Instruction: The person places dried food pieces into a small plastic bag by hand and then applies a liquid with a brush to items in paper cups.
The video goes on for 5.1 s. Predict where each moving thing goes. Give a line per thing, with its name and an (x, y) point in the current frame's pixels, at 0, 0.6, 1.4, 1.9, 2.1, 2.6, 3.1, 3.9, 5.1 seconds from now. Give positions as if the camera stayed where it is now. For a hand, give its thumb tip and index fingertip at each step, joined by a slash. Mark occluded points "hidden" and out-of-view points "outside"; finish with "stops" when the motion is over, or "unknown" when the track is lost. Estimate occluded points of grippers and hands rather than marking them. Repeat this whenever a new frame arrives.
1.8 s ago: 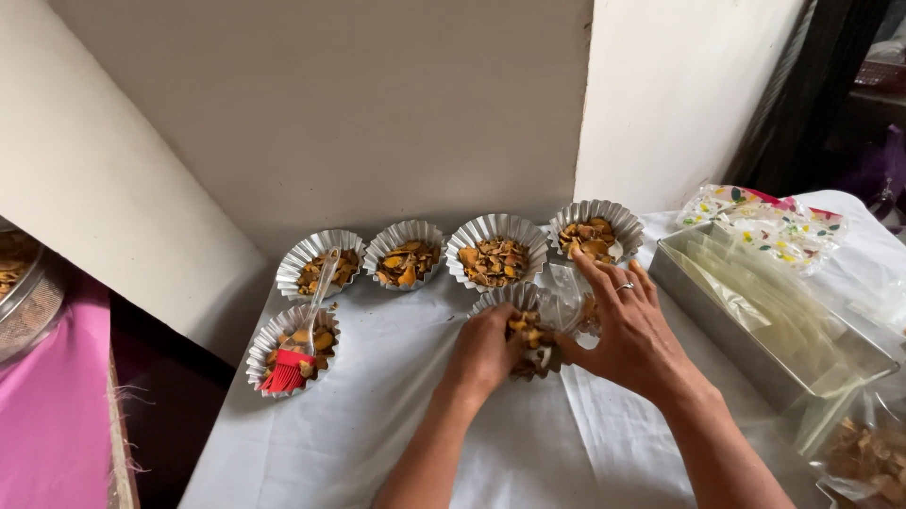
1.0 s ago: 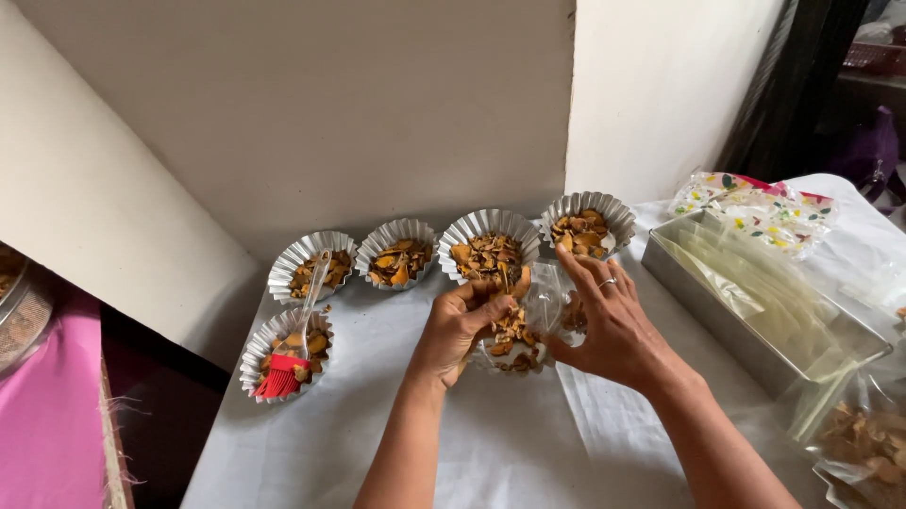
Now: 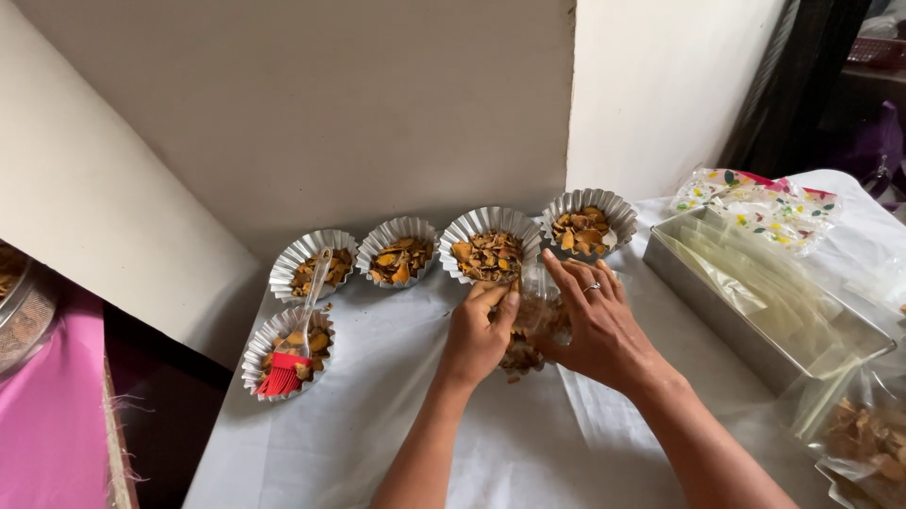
small clear plastic bag: (542, 303) (544, 303) (550, 298) (554, 297) (580, 278) (570, 295) (567, 307) (551, 308) (548, 307)
handful of dried food pieces: (503, 304) (504, 296) (527, 306) (527, 322) (526, 327) (526, 339) (524, 341) (513, 311) hidden
left hand: (512, 290)/(521, 290) (512, 301)/(522, 284) (535, 310)/(535, 310) (544, 315)/(540, 311) (530, 315)/(526, 301) (538, 359)/(528, 320) (520, 345)/(517, 344) (526, 298)/(528, 286) (533, 300)/(537, 319)
right hand: (534, 346)/(547, 253) (535, 346)/(548, 251) (533, 346)/(553, 260) (538, 337)/(554, 255) (561, 316)/(581, 234) (555, 337)/(564, 258) (556, 349)/(558, 265) (536, 354)/(548, 269) (531, 354)/(544, 271)

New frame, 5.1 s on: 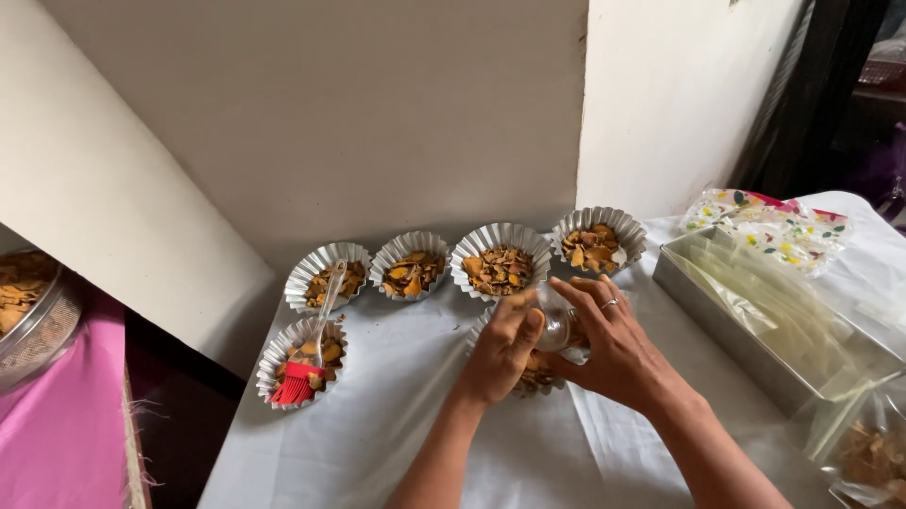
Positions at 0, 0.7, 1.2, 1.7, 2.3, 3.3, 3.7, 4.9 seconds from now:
small clear plastic bag: (559, 321) (558, 316) (562, 315) (567, 316) (576, 310) (571, 314) (580, 310) (561, 317)
handful of dried food pieces: hidden (538, 317) hidden hidden (523, 360) (548, 366) (526, 347) (513, 316)
left hand: (545, 313)/(548, 333) (536, 305)/(543, 344) (564, 346)/(557, 328) (551, 328)/(561, 331) (540, 380)/(531, 341) (547, 382)/(545, 359) (540, 358)/(538, 354) (532, 316)/(531, 298)
right hand: (542, 368)/(556, 285) (543, 360)/(560, 273) (551, 370)/(573, 273) (558, 364)/(579, 272) (552, 365)/(586, 263) (553, 371)/(581, 271) (571, 357)/(589, 275) (549, 366)/(567, 276)

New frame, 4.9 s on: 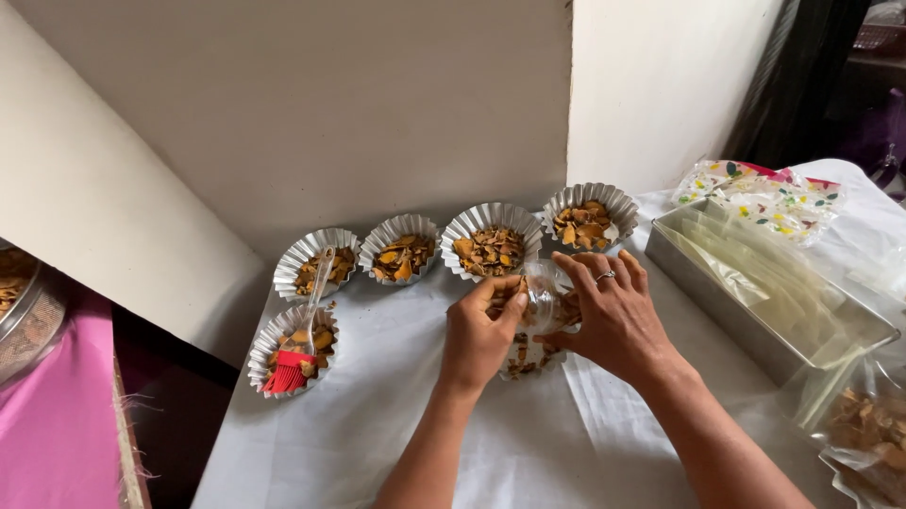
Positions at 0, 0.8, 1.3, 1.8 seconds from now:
small clear plastic bag: (552, 297) (553, 291) (550, 294) (578, 264)
handful of dried food pieces: (503, 298) (523, 295) hidden hidden
left hand: (522, 297)/(521, 279) (524, 285)/(529, 286) (527, 295)/(535, 300) (516, 308)/(530, 292)
right hand: (541, 347)/(557, 256) (535, 336)/(562, 251) (538, 342)/(561, 251) (547, 308)/(593, 231)

